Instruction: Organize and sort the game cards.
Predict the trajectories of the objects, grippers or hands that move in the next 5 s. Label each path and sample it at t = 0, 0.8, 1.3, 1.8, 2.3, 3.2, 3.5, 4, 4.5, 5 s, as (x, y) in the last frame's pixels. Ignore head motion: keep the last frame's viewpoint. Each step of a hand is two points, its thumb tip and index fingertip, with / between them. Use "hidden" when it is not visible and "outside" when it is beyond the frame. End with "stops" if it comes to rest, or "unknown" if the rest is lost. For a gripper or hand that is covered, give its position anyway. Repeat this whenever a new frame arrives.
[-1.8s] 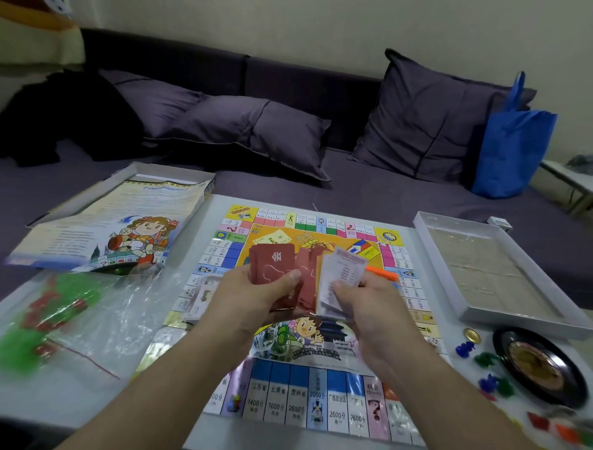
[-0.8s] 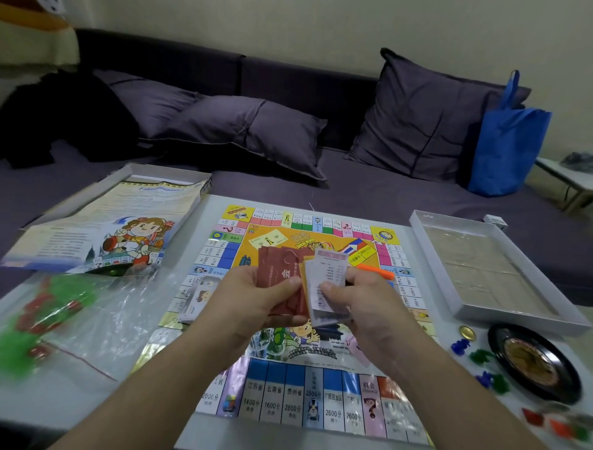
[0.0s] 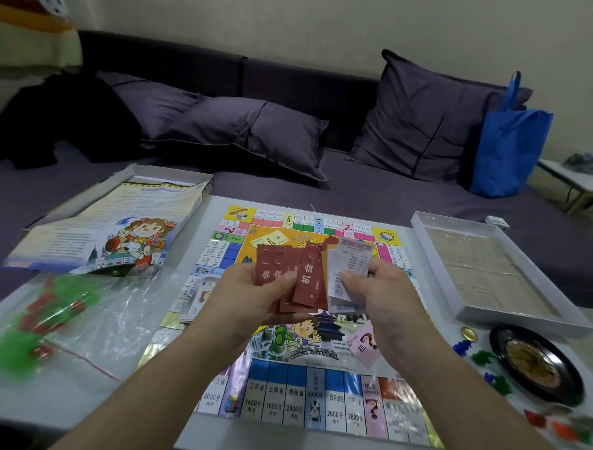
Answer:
stack of red chance cards: (283, 276) (281, 276) (283, 274) (281, 279) (269, 283) (276, 273) (278, 276) (281, 279) (283, 278) (281, 323)
stack of yellow cards: (325, 276) (336, 263) (322, 271) (317, 274) (317, 274) (317, 275) (309, 278) (312, 281) (295, 278) (293, 285)
stack of white property cards: (348, 275) (358, 269) (347, 275) (341, 280) (306, 294) (340, 279) (333, 282) (337, 283) (317, 291) (307, 302)
left hand: (293, 279)/(297, 281) (280, 274)/(285, 275) (285, 277)/(288, 277) (293, 277)/(293, 285) (283, 259)/(292, 292) (288, 269)/(284, 267) (297, 274)/(293, 274) (302, 285)/(295, 279) (307, 287)/(315, 285) (304, 285)/(328, 288)
right hand: (342, 274)/(336, 263) (352, 270)/(347, 256) (342, 278)/(336, 267) (337, 279)/(331, 268) (328, 286)/(303, 276) (334, 282)/(328, 268) (328, 284)/(321, 273) (333, 286)/(327, 275) (317, 291)/(306, 285) (311, 297)/(296, 280)

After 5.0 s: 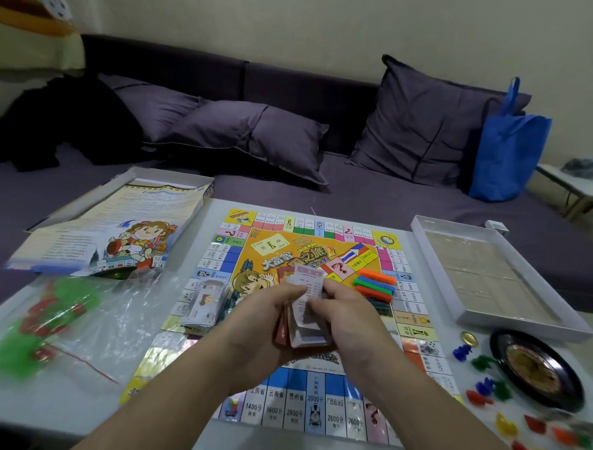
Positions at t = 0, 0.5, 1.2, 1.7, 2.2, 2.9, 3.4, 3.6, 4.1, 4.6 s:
stack of red chance cards: (282, 327) (275, 293) (274, 288) (278, 285) (283, 290) (279, 304) (290, 296) (285, 299) (265, 310) (265, 310)
stack of yellow cards: (293, 289) (291, 296) (297, 290) (309, 287) (315, 291) (320, 293) (327, 296) (324, 300) (311, 305) (302, 289)
stack of white property cards: (308, 306) (320, 295) (336, 289) (342, 287) (344, 286) (348, 290) (356, 292) (352, 297) (340, 297) (338, 291)
left hand: (304, 289)/(329, 292) (296, 280)/(308, 279) (299, 282)/(299, 277) (294, 284)/(298, 279) (291, 288)/(289, 282) (275, 299)/(287, 305) (281, 316)/(275, 299) (271, 304)/(260, 292) (314, 286)/(327, 297) (315, 295)/(329, 292)
right hand: (312, 301)/(297, 283) (314, 300)/(306, 287) (328, 288)/(323, 279) (336, 288)/(329, 277) (337, 289)/(330, 283) (341, 294)/(335, 285) (350, 293)/(342, 283) (347, 296)/(339, 285) (335, 300)/(329, 286) (336, 292)/(331, 277)

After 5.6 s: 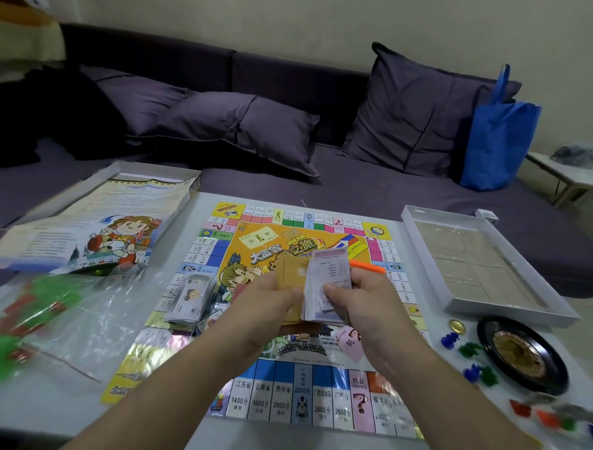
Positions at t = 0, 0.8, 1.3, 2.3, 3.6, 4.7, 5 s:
stack of yellow cards: (291, 283) (295, 277) (297, 277) (285, 306) stops
stack of white property cards: (327, 285) (333, 283) (338, 279) (314, 296) (289, 304) (329, 289) (326, 299)
left hand: (300, 291)/(310, 282) (300, 289)/(312, 283) (298, 289)/(308, 279) (240, 290)/(250, 285) (296, 300)/(302, 305) (298, 280)/(299, 299) (257, 277)/(260, 278)
right hand: (327, 288)/(321, 276) (330, 284)/(327, 268) (336, 280)/(334, 264) (315, 301)/(313, 287) (265, 358)/(286, 255) (316, 311)/(327, 289) (322, 324)/(326, 298)

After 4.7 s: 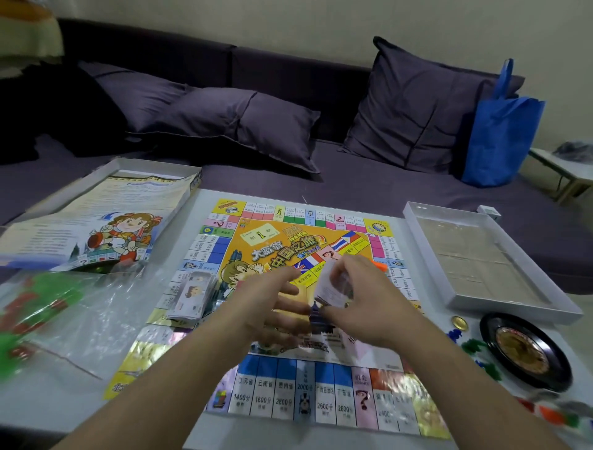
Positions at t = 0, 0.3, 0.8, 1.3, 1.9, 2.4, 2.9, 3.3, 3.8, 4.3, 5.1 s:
stack of white property cards: (332, 286) (328, 296) (334, 298) stops
stack of mixed play money: (193, 297) (193, 297) (196, 292) (199, 287) (190, 285) (171, 275) (201, 271) (220, 315) (338, 389) (390, 382) (383, 373)
left hand: (300, 277)/(301, 296) (259, 274)/(262, 275) (216, 280)/(188, 276) (198, 312)/(177, 285) (191, 313)/(175, 295) (180, 295)/(170, 285) (233, 275)/(235, 296) (252, 306)/(264, 308) (341, 363)/(352, 359) (405, 371)/(390, 349) (395, 367)/(382, 343)
right hand: (318, 308)/(330, 286) (324, 321)/(328, 295) (273, 305)/(270, 275) (228, 313)/(224, 273) (216, 314)/(212, 285) (222, 313)/(219, 275) (187, 322)/(217, 234) (204, 362)/(232, 255) (304, 438)/(323, 307) (399, 365)/(395, 345) (407, 352)/(401, 347)

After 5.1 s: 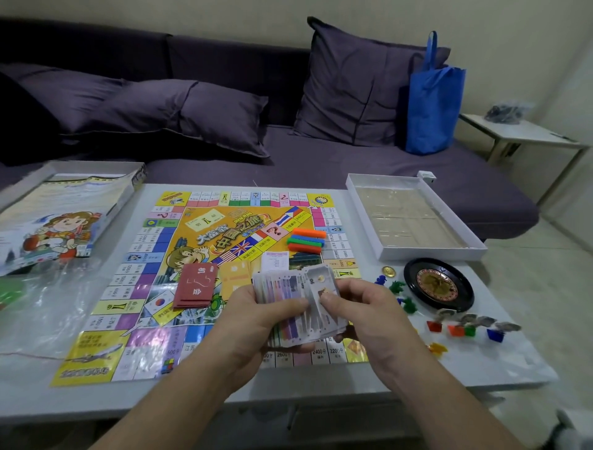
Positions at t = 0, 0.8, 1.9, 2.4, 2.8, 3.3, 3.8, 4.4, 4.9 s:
stack of mixed play money: (289, 308) (282, 311) (259, 311) (265, 314) (277, 316) (257, 317) (247, 320) (239, 310) (243, 319)
gray play money bills: (322, 299) (342, 320) hidden (346, 332) stops
blue-violet play money bills: hidden (296, 308) (323, 332) (320, 348) stops
pink-purple play money bills: hidden hidden (271, 310) (276, 312) (293, 313) (296, 310) (292, 308) (289, 339) (293, 356)
left hand: (309, 305)/(303, 291) (302, 308)/(293, 298) (285, 306)/(278, 300) (291, 308)/(283, 302) (295, 302)/(295, 299) (283, 307)/(278, 299) (272, 307)/(270, 301) (251, 300)/(244, 299) (263, 306)/(260, 301)
right hand: (323, 294)/(318, 291) (341, 319)/(353, 299) (325, 323)/(335, 318) (353, 315)/(349, 300) (297, 312)/(301, 306) (300, 310)/(302, 312) (294, 306)/(297, 316) (292, 329)/(299, 330) (272, 307)/(277, 308)

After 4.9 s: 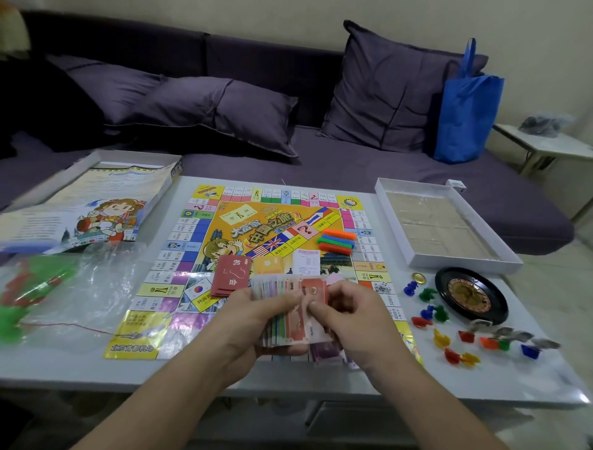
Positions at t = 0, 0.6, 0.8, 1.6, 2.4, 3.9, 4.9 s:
stack of mixed play money: (283, 311) (249, 304) (245, 306) (247, 311) (217, 306) (189, 306) (148, 298)
red play money bills: (313, 309) (316, 313) (294, 323) (291, 349) stops
dark green play money bills: hidden (260, 306) (256, 308) (264, 309) (253, 335) (241, 344) (241, 344)
light green play money bills: hidden hidden hidden hidden (231, 307) hidden (211, 337)
orange play money bills: hidden hidden hidden hidden hidden (207, 302) (227, 291)
left hand: (305, 300)/(298, 296) (269, 299)/(260, 295) (265, 302)/(257, 297) (272, 304)/(263, 298) (239, 309)/(231, 300) (218, 310)/(212, 298) (171, 290)/(161, 289)
right hand: (311, 302)/(315, 304) (310, 304)/(318, 310) (288, 315)/(302, 312) (280, 297)/(282, 305) (266, 299)/(270, 307) (217, 289)/(221, 303) (236, 277)/(238, 287)

